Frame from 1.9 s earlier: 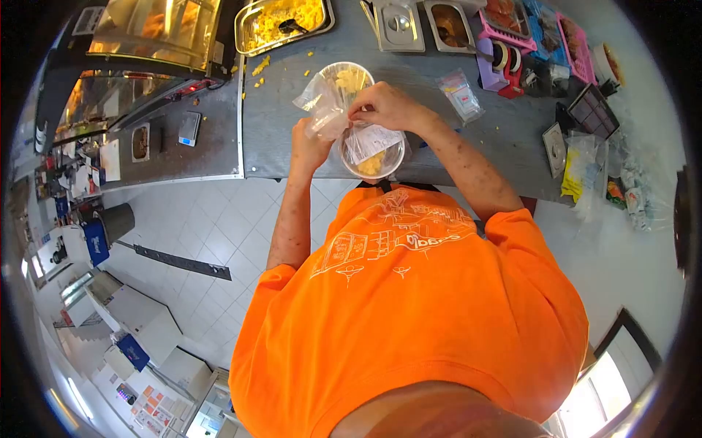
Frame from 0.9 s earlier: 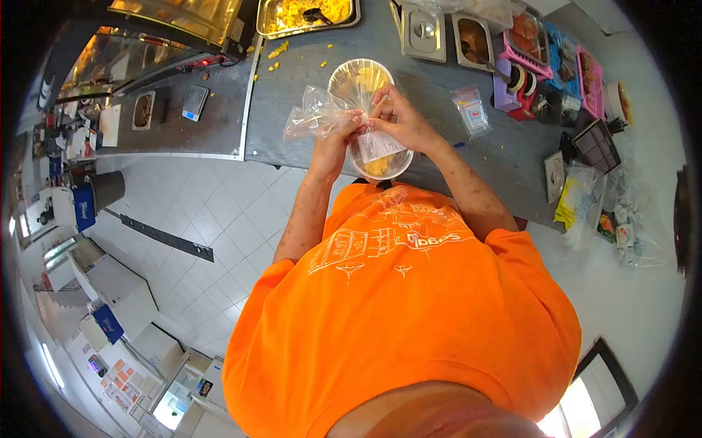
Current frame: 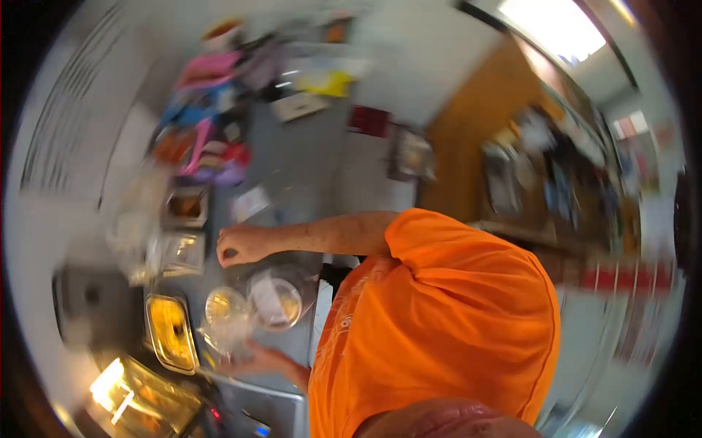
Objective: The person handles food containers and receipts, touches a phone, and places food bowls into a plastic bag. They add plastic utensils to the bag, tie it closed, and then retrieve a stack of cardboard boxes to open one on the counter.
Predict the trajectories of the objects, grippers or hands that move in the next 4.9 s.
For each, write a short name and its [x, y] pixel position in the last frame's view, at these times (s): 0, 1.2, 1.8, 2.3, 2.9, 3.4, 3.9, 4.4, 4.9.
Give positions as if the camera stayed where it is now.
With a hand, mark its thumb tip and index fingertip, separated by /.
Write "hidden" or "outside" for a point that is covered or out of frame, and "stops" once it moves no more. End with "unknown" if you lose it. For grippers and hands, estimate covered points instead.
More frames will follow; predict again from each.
long paper receipt: hidden [593, 181] [385, 277] [259, 206] [227, 197] [252, 305] stops
left hand: [240, 339]/[219, 357] [566, 205]/[562, 192] [360, 281]/[341, 261] [239, 203]/[244, 189] [218, 203]/[219, 186] [269, 300]/[274, 290] [296, 304]/[303, 290] [309, 302]/[311, 294] [309, 305]/[312, 292]
right hand: [227, 269]/[227, 264] [579, 180]/[578, 175] [424, 269]/[419, 270] [232, 148]/[235, 151] [238, 149]/[235, 152] [198, 321]/[201, 320] [208, 246]/[207, 243] [236, 151]/[239, 153] [278, 233]/[281, 236]

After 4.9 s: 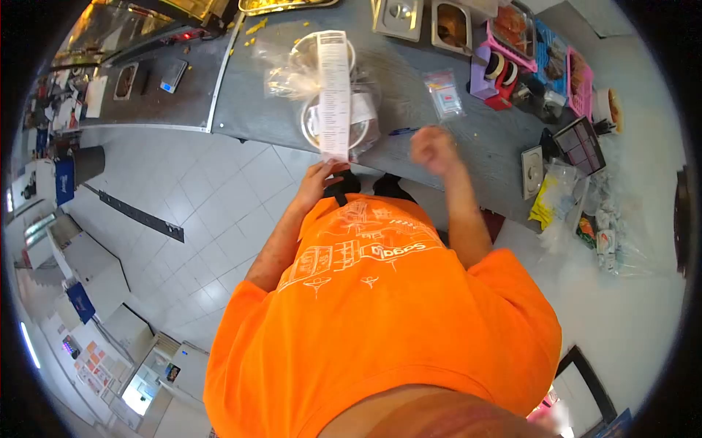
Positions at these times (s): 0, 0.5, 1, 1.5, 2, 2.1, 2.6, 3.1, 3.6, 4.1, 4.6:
steel pan lid: [399, 16] [399, 16] [416, 24] [448, 23] stops
pack of small zip bags: [444, 95] [444, 95] [444, 95] [442, 103] [446, 97] [447, 104] [476, 112] [482, 118] [493, 119] [481, 126] [486, 113]
left hand: [331, 160]/[345, 163] [315, 172]/[314, 167] [402, 75]/[412, 74] [404, 69]/[396, 69] [447, 98]/[443, 85] [448, 107]/[447, 89] [483, 126]/[481, 92] [486, 131]/[488, 101] [496, 135]/[495, 102] [495, 120]/[492, 115] [446, 113]/[446, 115]
right hand: [424, 138]/[421, 141] [391, 136]/[400, 135] [419, 21]/[426, 25] [442, 81]/[443, 80] [465, 79]/[468, 75] [465, 93]/[464, 89] [492, 112]/[491, 105] [502, 122]/[502, 113] [507, 122]/[508, 117] [490, 121]/[495, 123] [447, 123]/[458, 126]

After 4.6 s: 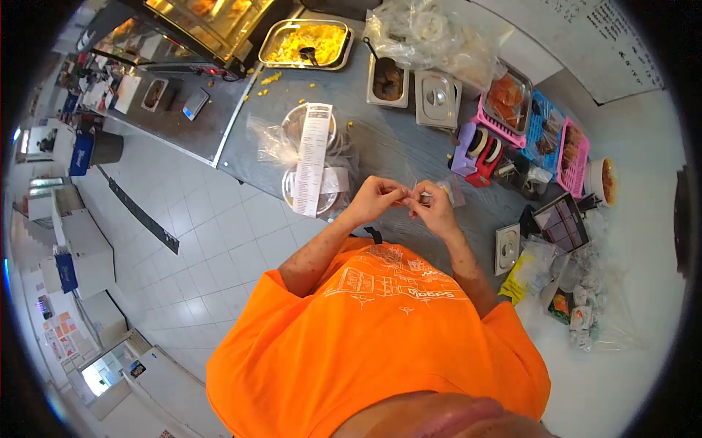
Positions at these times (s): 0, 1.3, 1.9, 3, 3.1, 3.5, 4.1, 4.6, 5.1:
small clear zip bag: [417, 195] [402, 181] [406, 188] [360, 174] [322, 157] [294, 93] [265, 79] [261, 86] [385, 132]
left hand: [405, 193]/[408, 194] [395, 179]/[401, 181] [402, 198]/[397, 191] [342, 162]/[358, 168] [301, 141]/[320, 149] [134, 47]/[150, 38] [116, 42]/[125, 41] [151, 50]/[163, 40] [375, 147]/[372, 131]
right hand: [406, 202]/[416, 205] [405, 190]/[406, 180] [408, 194]/[412, 196] [380, 165]/[388, 163] [340, 148]/[350, 143] [302, 86]/[308, 81] [270, 72]/[273, 66] [269, 83]/[277, 74] [398, 149]/[407, 140]

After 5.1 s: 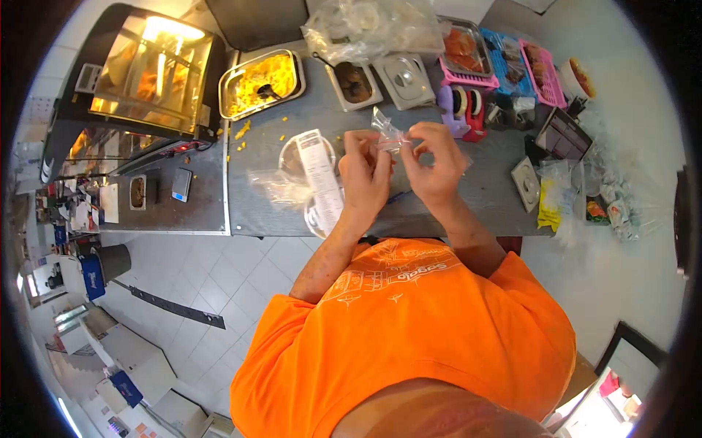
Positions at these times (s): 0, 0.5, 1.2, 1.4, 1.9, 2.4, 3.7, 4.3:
small clear zip bag: [388, 132] [407, 130] [352, 168] [352, 178] [395, 220] [391, 214] [397, 208] [391, 210]
steel pan of brown sauce: [353, 83] [353, 83] [353, 83] [354, 88] [402, 163] stops
black ladle: [331, 66] [331, 66] [331, 66] [331, 66] [331, 66] [406, 162] [427, 184] [426, 168]
left hand: [384, 149]/[375, 137] [405, 145]/[405, 145] [368, 172]/[358, 154] [367, 184]/[359, 167] [405, 223]/[397, 211] [401, 215]/[394, 208] [405, 210]/[395, 200] [399, 212]/[390, 202]
right hand: [407, 142]/[413, 132] [416, 138]/[421, 135] [377, 100]/[376, 110] [374, 104]/[372, 109] [426, 167]/[436, 153] [409, 157]/[407, 150] [433, 187]/[436, 182] [447, 161]/[451, 158]

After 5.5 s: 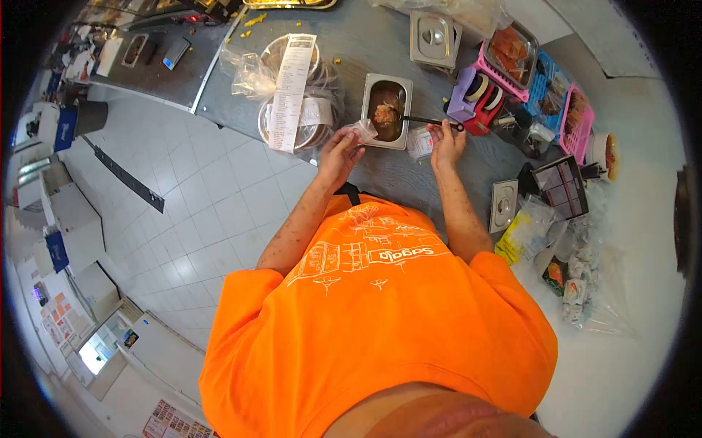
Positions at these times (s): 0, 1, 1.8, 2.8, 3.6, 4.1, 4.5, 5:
small clear zip bag: [361, 131] [377, 110] [385, 104] [382, 103] [375, 92] [361, 96] [369, 93] [379, 94]
black ladle: [415, 118] [417, 91] [420, 97] [428, 94] [437, 86] [423, 98] [439, 91] [424, 103]
left hand: [350, 135]/[351, 132] [380, 110]/[378, 104] [377, 108]/[380, 104] [371, 107]/[375, 104] [372, 98]/[372, 91] [369, 103]/[365, 91] [363, 99]/[368, 90] [369, 104]/[378, 98]
right hand: [445, 121]/[449, 123] [438, 77]/[444, 78] [443, 96]/[451, 93] [459, 102]/[464, 104] [479, 98]/[485, 99] [459, 110]/[463, 111] [483, 105]/[487, 104] [397, 114]/[401, 106]

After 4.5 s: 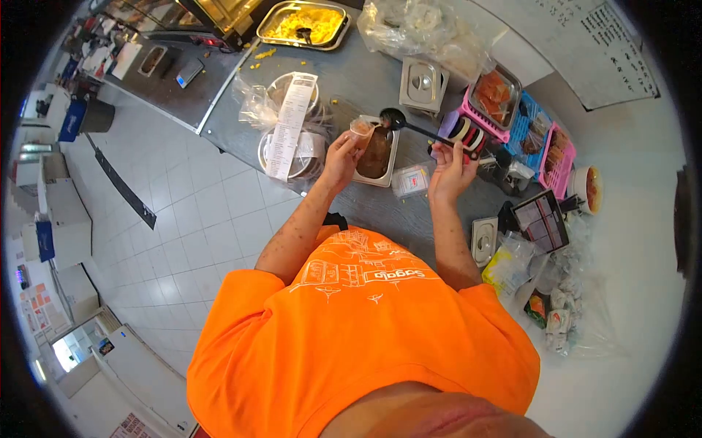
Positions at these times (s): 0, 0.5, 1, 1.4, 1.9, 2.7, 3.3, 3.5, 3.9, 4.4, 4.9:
clear plastic bag of food bowls: [288, 127] [288, 127] [288, 127] [288, 127] [288, 127] [288, 127] [288, 127] [288, 131] [276, 166] [270, 384] [281, 427]
long paper receipt: [290, 126] [290, 126] [290, 126] [290, 126] [290, 126] [290, 126] [290, 126] [290, 126] [270, 157] [274, 417] hidden
small clear zip bag: [360, 132] [369, 134] [378, 153] [402, 175] [420, 187] [429, 212] [451, 224] stops
black ladle: [421, 131] [408, 143] [397, 154] [397, 154] [397, 154] [397, 154] [397, 154] [397, 154] [397, 154] [397, 154] hidden
left hand: [353, 137]/[359, 130] [358, 142]/[366, 137] [373, 163]/[371, 151] [406, 195]/[406, 188] [435, 196]/[435, 174] [450, 215]/[448, 218] [284, 145]/[276, 110] [260, 127]/[257, 123] [246, 201]/[247, 192] [257, 393]/[278, 383] [258, 402]/[269, 398]
right hand: [459, 143]/[463, 143] [382, 151]/[386, 144] [397, 163]/[393, 161] [427, 173]/[427, 174] [448, 206]/[445, 200] [455, 234]/[454, 229] [429, 198]/[437, 191] [272, 150]/[284, 124] [246, 190]/[259, 181] [249, 421]/[264, 420] outside

